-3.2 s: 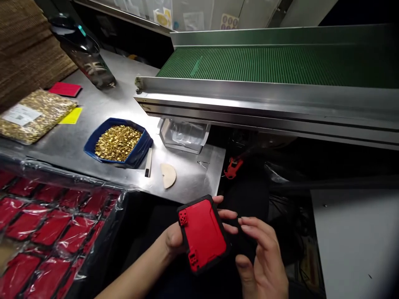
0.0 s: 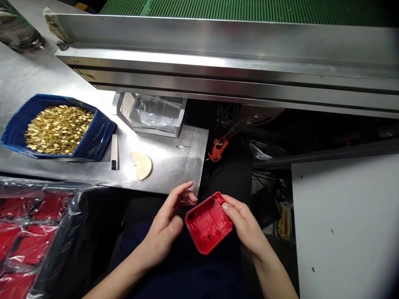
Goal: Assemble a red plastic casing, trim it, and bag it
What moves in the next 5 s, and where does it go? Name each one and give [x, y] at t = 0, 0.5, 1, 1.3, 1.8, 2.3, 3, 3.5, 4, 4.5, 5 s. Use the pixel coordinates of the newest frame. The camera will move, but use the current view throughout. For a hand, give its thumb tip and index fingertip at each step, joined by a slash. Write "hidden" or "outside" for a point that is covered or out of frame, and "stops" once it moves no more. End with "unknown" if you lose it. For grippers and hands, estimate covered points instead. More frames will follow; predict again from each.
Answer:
red and black plastic casing: [209, 223] [182, 242] [167, 254] [170, 249] [171, 250] [171, 254] [178, 251] [176, 249] [175, 249] [175, 248] [166, 236]
small metal nail clipper: [183, 147] [183, 147] [187, 153] [188, 181] [171, 227] [171, 230] [171, 226] [169, 225] [168, 225] [188, 174] [178, 167]
left hand: [183, 216]/[192, 184] [168, 210]/[195, 201] [140, 247]/[180, 214] [148, 251]/[181, 212] [159, 254]/[185, 212] [160, 261]/[187, 214] [167, 247]/[189, 217] [164, 242]/[190, 221] [164, 241]/[189, 227] [159, 248]/[187, 214] [157, 247]/[172, 199]
right hand: [220, 202]/[209, 198] [206, 188]/[202, 188] [187, 158]/[188, 154] [188, 188]/[189, 184] [178, 234]/[172, 223] [179, 239]/[174, 222] [183, 232]/[175, 220] [185, 231]/[173, 220] [184, 230]/[173, 219] [189, 178]/[190, 171] [184, 175]/[187, 170]

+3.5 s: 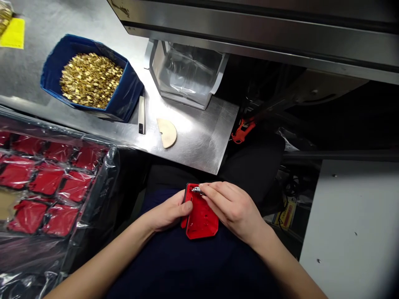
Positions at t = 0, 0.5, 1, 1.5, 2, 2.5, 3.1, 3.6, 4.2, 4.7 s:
red and black plastic casing: [201, 213] [199, 212] [200, 211] [193, 199] [199, 181] [212, 196] [207, 177] [195, 191] [203, 193] [218, 233]
small metal nail clipper: [198, 190] [197, 189] [213, 147] [206, 139] stops
left hand: [193, 204]/[212, 192] [192, 203]/[211, 197] [189, 208]/[209, 185] [189, 206]/[196, 168] [209, 194]/[197, 155] [187, 167]/[206, 164] [183, 164]/[204, 166] [172, 173]/[195, 176] [176, 167]/[212, 181] [216, 242]/[234, 214]
right hand: [209, 199]/[199, 187] [208, 197]/[198, 186] [213, 152]/[214, 145] [208, 148]/[210, 144] [201, 196]/[200, 195] [228, 188]/[218, 182] [213, 194]/[207, 192] [216, 211]/[211, 195] [216, 180]/[209, 177] [237, 178]/[224, 189]

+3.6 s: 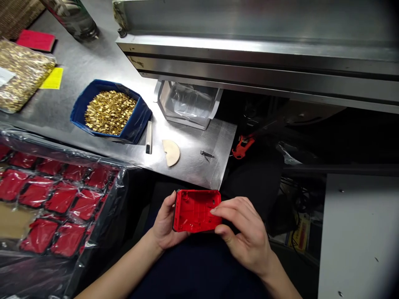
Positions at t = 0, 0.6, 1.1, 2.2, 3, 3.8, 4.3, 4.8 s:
red and black plastic casing: [197, 211] [205, 212] [218, 256] [226, 256] [213, 242] [201, 203] [204, 207] [206, 210]
left hand: [176, 193]/[198, 196] [180, 187]/[213, 200] [215, 266]/[235, 236] [225, 261]/[239, 248] [208, 243]/[228, 237] [203, 238]/[189, 176] [206, 247]/[191, 176] [203, 189]/[206, 180]
right hand: [217, 232]/[212, 216] [217, 199]/[210, 196] [236, 198]/[224, 209] [244, 204]/[234, 218] [234, 194]/[225, 203] [204, 224]/[202, 223] [206, 233]/[202, 226] [207, 233]/[206, 231]

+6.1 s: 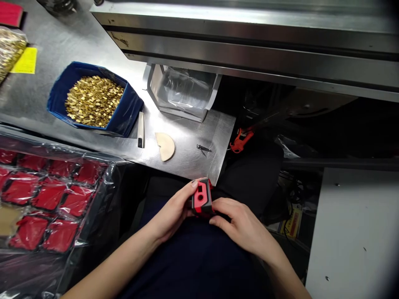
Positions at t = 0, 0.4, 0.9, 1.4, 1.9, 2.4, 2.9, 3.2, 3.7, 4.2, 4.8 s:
red and black plastic casing: [202, 198] [203, 207] [206, 208] [207, 206] [201, 203] [200, 204] [196, 208] [209, 206] [169, 211] [162, 213] [168, 205]
beige half-round pad: [165, 146] [165, 146] [165, 146] [165, 146] [165, 146] [165, 146] [165, 146] [165, 146] [165, 146] [165, 151] [177, 207]
left hand: [197, 182]/[209, 184] [200, 191]/[207, 177] [203, 195]/[209, 179] [209, 246]/[202, 176] [196, 222]/[196, 176] [194, 197]/[203, 181] [182, 176]/[202, 177] [177, 180]/[201, 176] [156, 190]/[177, 180] [155, 185]/[175, 187] [165, 179]/[178, 184]
right hand: [209, 222]/[207, 218] [210, 217]/[209, 229] [210, 207]/[203, 220] [211, 208]/[202, 214] [203, 226]/[199, 234] [198, 223]/[199, 232] [196, 225]/[198, 235] [220, 208]/[218, 219] [204, 182]/[201, 187] [166, 157]/[168, 151] [183, 208]/[179, 208]

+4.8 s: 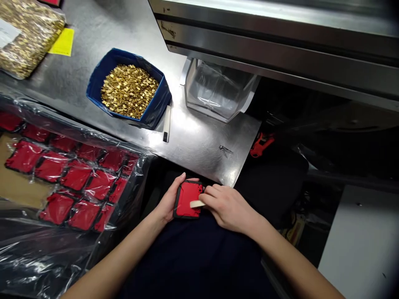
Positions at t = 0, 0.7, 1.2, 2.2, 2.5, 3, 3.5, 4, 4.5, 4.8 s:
beige half-round pad: [198, 203] [200, 200] [199, 194] [205, 196] [204, 195] [197, 195] [199, 202] [199, 199] [200, 200] [204, 176]
left hand: [187, 174]/[198, 181] [187, 174]/[198, 181] [191, 177]/[200, 183] [191, 175]/[201, 183] [191, 175]/[200, 185] [193, 174]/[201, 185] [194, 173]/[201, 185] [196, 172]/[200, 185] [196, 172]/[201, 185] [189, 171]/[197, 183]
right hand: [204, 205]/[200, 205] [202, 205]/[204, 204] [203, 203]/[207, 203] [206, 202]/[209, 202] [205, 202]/[208, 201] [202, 202]/[206, 201] [203, 203]/[208, 203] [205, 205]/[206, 204] [205, 203]/[209, 203] [200, 175]/[205, 174]

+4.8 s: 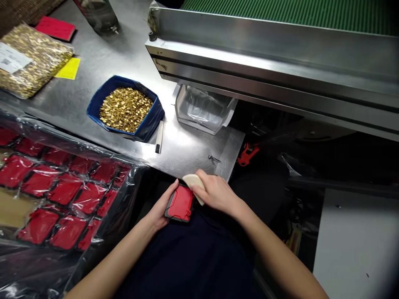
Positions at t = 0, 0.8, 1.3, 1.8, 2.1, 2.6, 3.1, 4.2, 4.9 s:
red and black plastic casing: [180, 203] [186, 200] [185, 216] [186, 216] [198, 232] [204, 219] [195, 219] [215, 179] [209, 174]
beige half-round pad: [194, 185] [192, 160] stops
orange air blow gun: [247, 154] [243, 159] [253, 211] [230, 222] [246, 217] [250, 210] [250, 171] [247, 153] [247, 153]
left hand: [179, 180]/[188, 192] [179, 180]/[193, 178] [183, 204]/[189, 191] [192, 217]/[189, 189] [198, 259]/[212, 203] [203, 241]/[216, 190] [196, 221]/[205, 198] [214, 168]/[209, 162] [210, 106]/[205, 104]
right hand: [189, 184]/[195, 183] [246, 157]/[244, 152] [267, 212]/[261, 207] [246, 221]/[247, 221] [260, 214]/[262, 214] [261, 211]/[262, 211] [254, 165]/[246, 161] [272, 167]/[271, 163] [273, 165]/[270, 161]

